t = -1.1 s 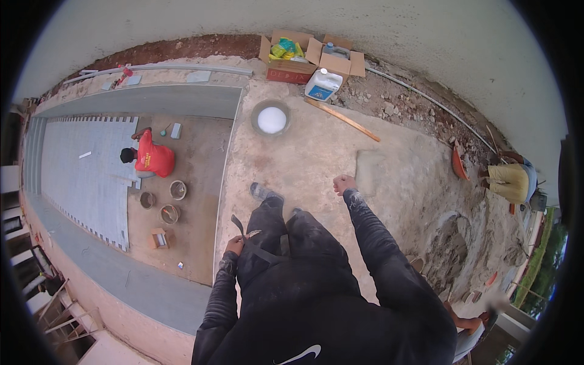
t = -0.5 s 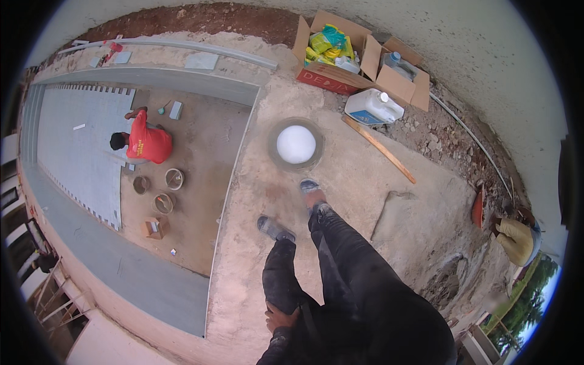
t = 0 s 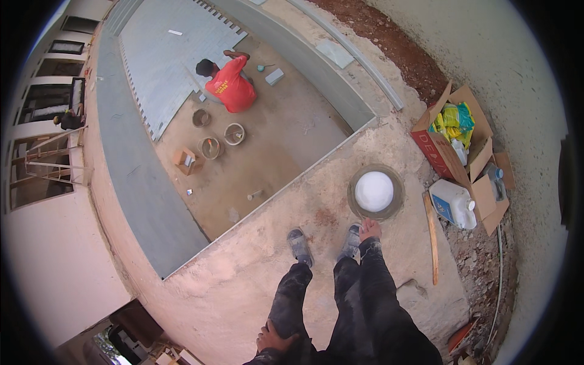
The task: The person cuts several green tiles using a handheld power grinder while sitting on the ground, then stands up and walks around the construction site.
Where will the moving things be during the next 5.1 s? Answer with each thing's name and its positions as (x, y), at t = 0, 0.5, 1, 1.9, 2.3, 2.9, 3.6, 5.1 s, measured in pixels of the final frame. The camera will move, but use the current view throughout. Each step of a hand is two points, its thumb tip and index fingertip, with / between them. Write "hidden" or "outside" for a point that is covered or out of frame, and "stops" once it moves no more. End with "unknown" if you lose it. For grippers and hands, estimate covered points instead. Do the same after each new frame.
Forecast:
bucket with white contents: (375, 193) (379, 222) (375, 286) (196, 319) (187, 337) (204, 357) outside outside
left hand: (299, 337)/(267, 321) (304, 349)/(287, 336) (293, 363)/(293, 358) outside outside outside outside outside
right hand: (378, 218)/(372, 218) (407, 221)/(399, 233) (383, 282)/(385, 284) (176, 324)/(180, 323) (175, 340)/(178, 340) (194, 359)/(196, 359) outside outside

